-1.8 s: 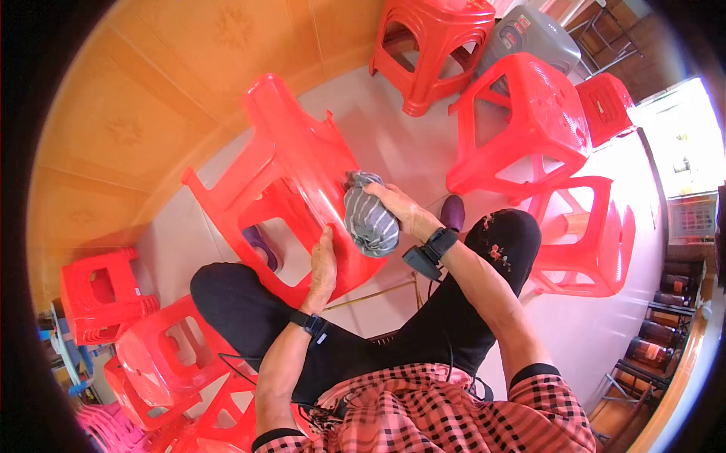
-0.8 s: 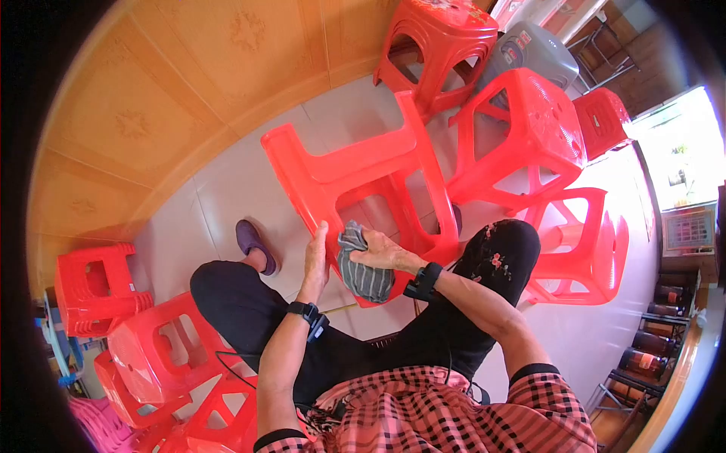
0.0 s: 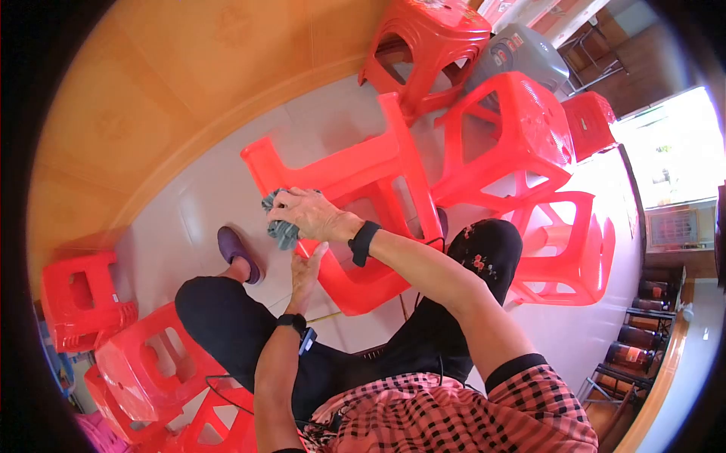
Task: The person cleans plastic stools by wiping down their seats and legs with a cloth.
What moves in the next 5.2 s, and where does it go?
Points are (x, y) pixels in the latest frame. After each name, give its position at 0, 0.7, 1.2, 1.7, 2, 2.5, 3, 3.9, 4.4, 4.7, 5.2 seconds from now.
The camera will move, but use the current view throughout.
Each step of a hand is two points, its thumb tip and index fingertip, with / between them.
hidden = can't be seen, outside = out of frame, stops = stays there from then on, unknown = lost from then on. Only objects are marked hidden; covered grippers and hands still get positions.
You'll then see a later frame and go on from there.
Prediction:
gray striped cloth: (282, 221) (431, 142) (317, 166) (275, 181) (369, 143) (386, 107) (408, 160) (254, 135) (275, 191) (301, 229) (392, 210)
right hand: (292, 225)/(275, 218) (434, 132)/(449, 129) (302, 181)/(308, 163) (286, 186)/(276, 160) (372, 142)/(382, 121) (391, 101)/(402, 89) (412, 151)/(424, 145) (254, 137)/(259, 111) (281, 200)/(283, 166) (304, 228)/(309, 199) (399, 203)/(397, 188)

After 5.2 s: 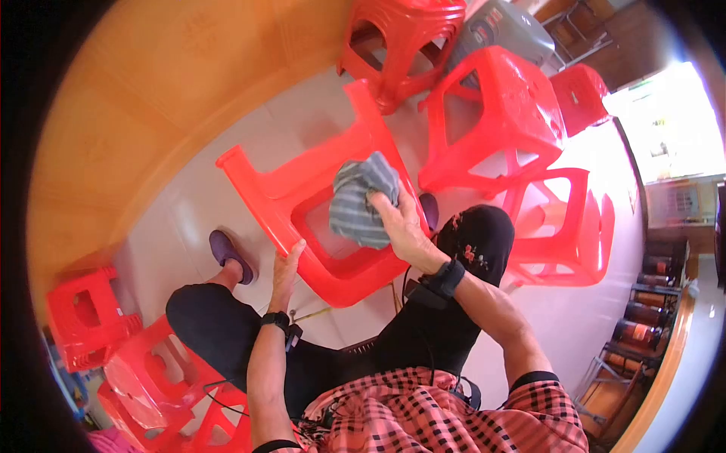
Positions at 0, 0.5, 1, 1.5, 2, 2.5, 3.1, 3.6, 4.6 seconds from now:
gray striped cloth: (363, 202) (390, 181) (402, 177) (418, 168) (398, 174) (396, 176) (397, 183) (378, 197) (368, 201)
red plastic stool with one seat hole: (323, 198) (332, 201) (319, 194) (293, 155) (243, 161) (241, 160) (198, 238) (169, 275) (155, 255)
left hand: (300, 238)/(296, 231) (331, 251)/(310, 227) (368, 263)/(355, 265) (281, 107)/(269, 128) (206, 116)/(205, 135) (224, 126)/(216, 143) (181, 214)/(184, 218) (112, 249)/(135, 254) (107, 266)/(107, 273)
right hand: (369, 194)/(368, 179) (408, 167)/(397, 167) (415, 163)/(405, 159) (432, 163)/(435, 149) (410, 166)/(410, 154) (409, 163)/(405, 154) (406, 170)/(405, 159) (385, 183)/(387, 170) (374, 188)/(376, 181)

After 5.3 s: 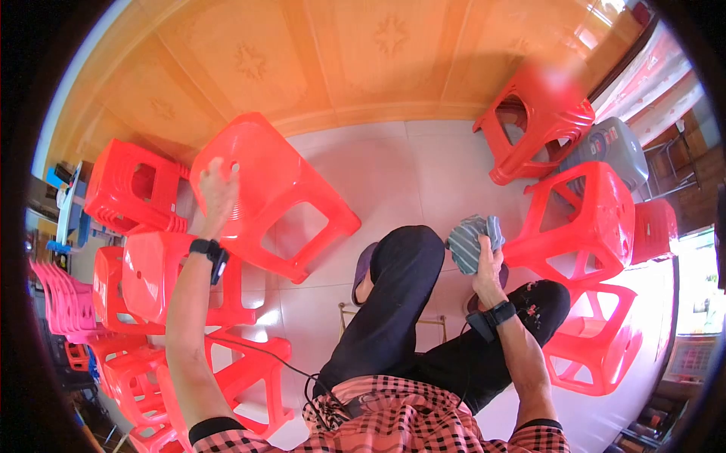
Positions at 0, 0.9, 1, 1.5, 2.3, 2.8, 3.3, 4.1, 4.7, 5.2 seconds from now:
gray striped cloth: (472, 242) (494, 228) (490, 228) (459, 224) (448, 242) (445, 236) (442, 247) (441, 254) (444, 244) (446, 244)
left hand: (229, 167)/(219, 155) (485, 238)/(484, 213) (480, 235)/(481, 212) (449, 216)/(454, 202) (439, 233)/(444, 220) (433, 233)/(437, 216) (432, 241)/(438, 225) (432, 244)/(438, 234) (432, 241)/(437, 224) (434, 241)/(438, 227)
right hand: (482, 234)/(485, 228) (507, 238)/(492, 226) (494, 247)/(485, 234) (372, 400)/(377, 375) (363, 411)/(369, 385) (366, 372)/(362, 360) (377, 346)/(376, 335) (370, 394)/(375, 378) (363, 399)/(371, 397) (361, 401)/(356, 405)

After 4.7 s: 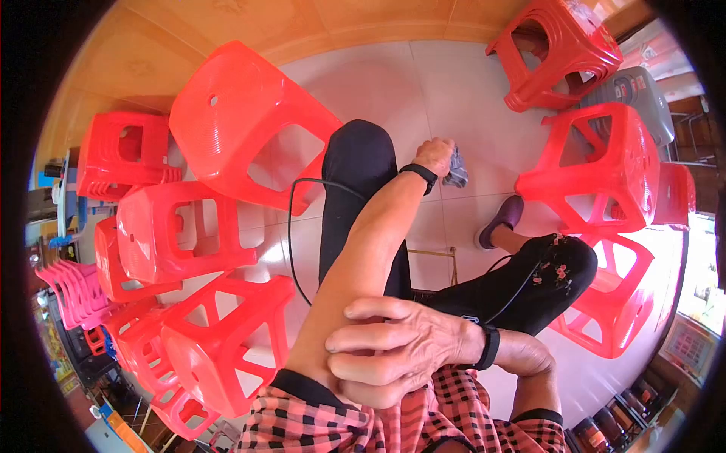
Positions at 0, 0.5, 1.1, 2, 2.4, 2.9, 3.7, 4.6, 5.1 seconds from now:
gray striped cloth: (456, 169) (459, 170) (457, 169) (459, 178) (459, 180) (469, 178) (486, 169) (507, 206) (532, 183)
left hand: (442, 165)/(448, 147) (444, 165)/(449, 150) (444, 165)/(448, 147) (446, 168)/(451, 155) (445, 171)/(449, 159) (457, 176)/(462, 161) (482, 173)/(484, 147) (513, 186)/(502, 174) (536, 162)/(530, 146)
right hand: (353, 369)/(362, 370) (350, 372)/(343, 381) (367, 367)/(371, 366) (349, 313)/(337, 258) (320, 379)/(292, 328) (475, 200)/(469, 190) (521, 199)/(516, 191) (538, 205)/(525, 187) (556, 176)/(542, 165)

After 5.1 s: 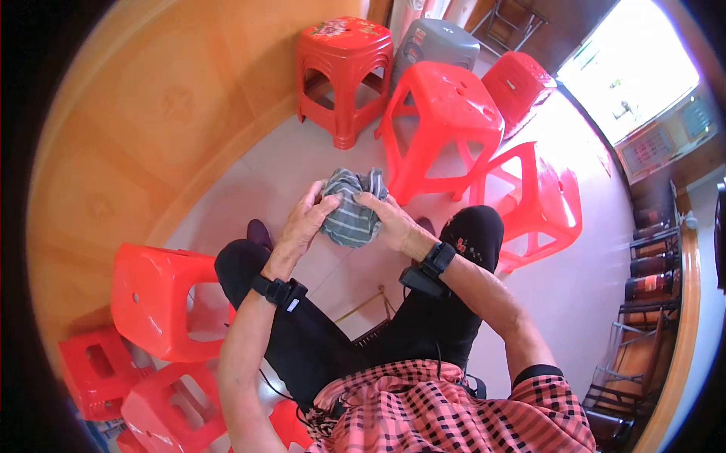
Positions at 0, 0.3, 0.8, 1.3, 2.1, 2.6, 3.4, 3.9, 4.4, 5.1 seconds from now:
gray striped cloth: (352, 207) (364, 191) (392, 184) (424, 189) (420, 202) (470, 173) (400, 172) (379, 115) (363, 217) (313, 113)
red plastic stool with two seat holes: (440, 130) (440, 130) (440, 130) (434, 128) (395, 156) (338, 194) (344, 192) (362, 192) (359, 184) (365, 199)
left hand: (338, 194)/(336, 183) (338, 205)/(341, 189) (360, 145)/(356, 142) (441, 115)/(432, 118) (382, 150)/(385, 159) (318, 210)/(323, 212) (334, 207)/(331, 202) (326, 207)/(321, 203) (311, 209)/(325, 210) (314, 213)/(320, 209)
right hand: (359, 189)/(351, 188) (376, 171)/(369, 164) (407, 177)/(406, 170) (440, 180)/(436, 179) (439, 180)/(422, 174) (495, 167)/(478, 154) (398, 182)/(396, 159) (377, 114)/(389, 102) (360, 237)/(357, 214) (299, 105)/(307, 93)

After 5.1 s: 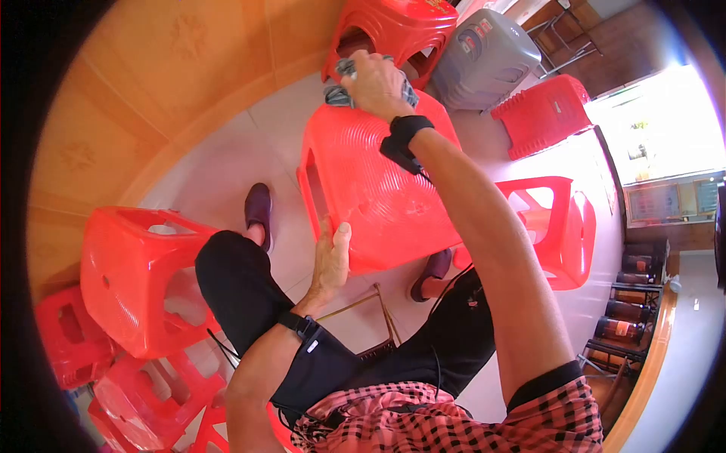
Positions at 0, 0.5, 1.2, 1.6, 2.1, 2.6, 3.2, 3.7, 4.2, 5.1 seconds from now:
gray striped cloth: (361, 86) (377, 193) (389, 193) (421, 113) (467, 187) (453, 230) (445, 153) (432, 122) (324, 153) (472, 163)
red plastic stool with two seat holes: (380, 187) (395, 178) (396, 178) (395, 185) (405, 189) (402, 186) (400, 185) (401, 182) (396, 181) (405, 184)
left hand: (341, 219)/(344, 207) (312, 213)/(324, 203) (319, 194)/(330, 194) (341, 206)/(343, 198) (344, 203)/(353, 197) (341, 200)/(351, 197) (344, 203)/(349, 199) (355, 207)/(350, 202) (359, 209)/(350, 201) (351, 202)/(354, 197)
right hand: (346, 72)/(359, 59) (340, 218)/(345, 194) (369, 187)/(370, 171) (417, 101)/(423, 87) (471, 182)/(484, 167) (431, 243)/(443, 226) (481, 129)/(489, 119) (438, 100)/(454, 94) (313, 149)/(302, 127) (469, 150)/(471, 146)

